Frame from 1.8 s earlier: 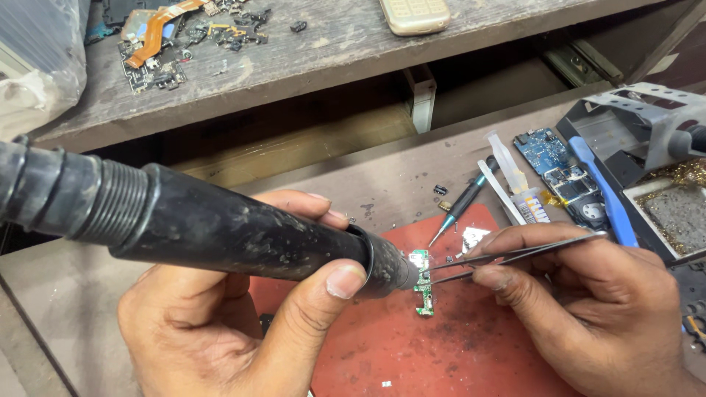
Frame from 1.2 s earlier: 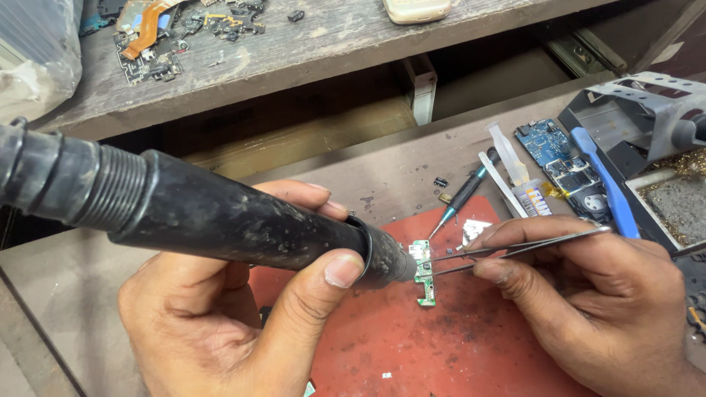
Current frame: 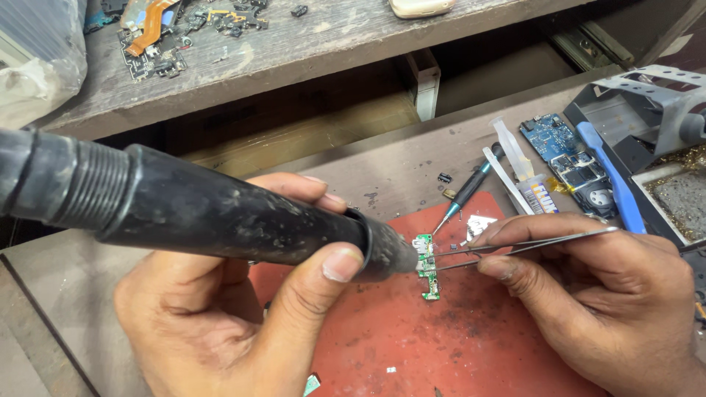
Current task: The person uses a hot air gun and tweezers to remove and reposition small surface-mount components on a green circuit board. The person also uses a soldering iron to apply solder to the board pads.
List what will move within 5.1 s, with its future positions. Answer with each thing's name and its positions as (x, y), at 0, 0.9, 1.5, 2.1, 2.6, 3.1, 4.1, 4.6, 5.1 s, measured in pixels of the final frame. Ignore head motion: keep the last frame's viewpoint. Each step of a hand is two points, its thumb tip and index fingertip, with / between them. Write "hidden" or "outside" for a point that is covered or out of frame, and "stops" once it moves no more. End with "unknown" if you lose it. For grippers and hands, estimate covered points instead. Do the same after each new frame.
black hot air gun: (226, 216) (230, 216) (232, 216) (222, 212) (216, 213) (217, 214) (220, 215) (222, 218) (240, 225)
metal tweezers: (525, 246) (527, 247) (525, 247) (537, 243) (574, 215) (609, 188) (601, 193) (552, 229) (539, 240)
small silver-white connector: (430, 261) (430, 261) (430, 261) (430, 261) (448, 231) (497, 203) (486, 208) stops
left hand: (347, 250)/(315, 213) (349, 248)/(320, 207) (353, 250)/(324, 203) (340, 244)/(311, 201) (335, 241)/(305, 198) (336, 241)/(311, 198) (339, 245)/(314, 202) (346, 249)/(316, 206) (353, 252)/(325, 216)
right hand: (499, 260)/(503, 242) (499, 259)/(500, 237) (497, 261)/(498, 237) (509, 257)/(506, 231) (538, 228)/(542, 208) (579, 189)/(600, 171) (562, 207)/(579, 177) (525, 244)/(523, 217) (516, 262)/(512, 229)

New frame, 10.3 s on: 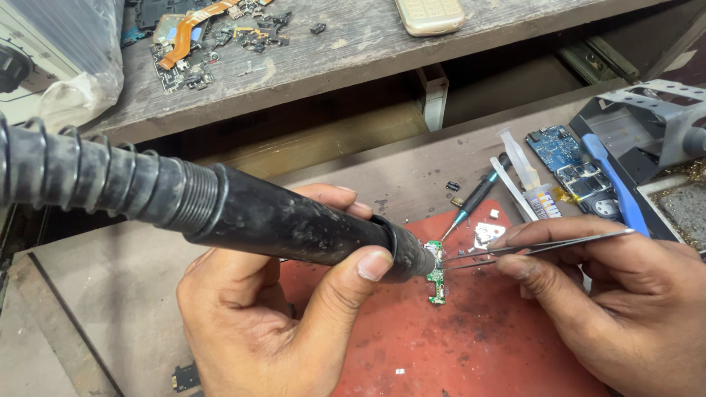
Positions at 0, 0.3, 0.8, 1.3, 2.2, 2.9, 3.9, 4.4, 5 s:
black hot air gun: (281, 223) (280, 222) (281, 223) (278, 222) stops
metal tweezers: (537, 248) (538, 248) (539, 246) (549, 243) (607, 214) (604, 211) (554, 203) (551, 221) (542, 227)
tiny dark gray component: (439, 265) (439, 265) (439, 265) (444, 259) (506, 220) (503, 216) hidden hidden hidden
left hand: (373, 252)/(353, 220) (375, 251)/(351, 220) (375, 248)/(351, 217) (373, 250)/(349, 219) (371, 247)/(346, 212) (373, 249)/(349, 217) (368, 243)/(343, 208) (368, 238)/(338, 200) (372, 243)/(344, 210)
right hand: (515, 260)/(508, 237) (516, 261)/(509, 238) (518, 262)/(508, 239) (529, 254)/(522, 232) (591, 216)/(612, 196) (575, 217)/(593, 199) (525, 224)/(527, 196) (525, 237)/(531, 207) (514, 249)/(515, 216)

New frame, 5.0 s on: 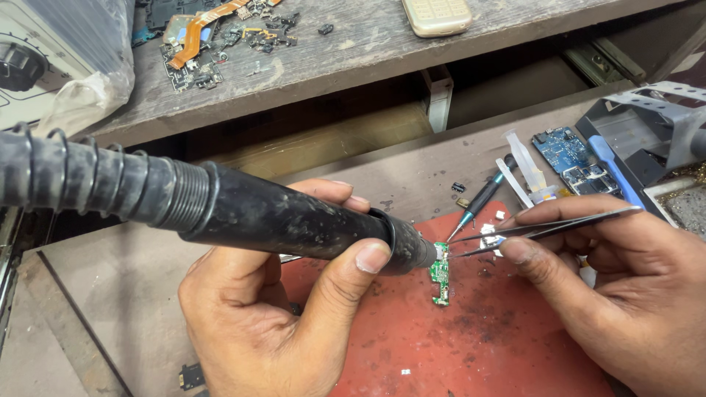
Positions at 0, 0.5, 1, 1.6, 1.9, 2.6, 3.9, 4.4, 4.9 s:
black hot air gun: (277, 219) (269, 214) (268, 214) (268, 216) (279, 222) (284, 228) (291, 233) (293, 234) (287, 232)
metal tweezers: (546, 228) (539, 239) (535, 240) (533, 249) (532, 246) stops
left hand: (375, 242)/(347, 210) (366, 235)/(338, 199) (364, 237)/(336, 199) (367, 242)/(338, 201) (370, 249)/(350, 218) (380, 252)/(356, 223) (389, 259)/(365, 230) (389, 259)/(361, 226) (385, 258)/(356, 220)
right hand: (517, 251)/(519, 218) (515, 258)/(513, 230) (509, 258)/(506, 237) (507, 261)/(503, 241) (508, 258)/(501, 242) (511, 255)/(503, 239) (507, 256)/(502, 234) stops

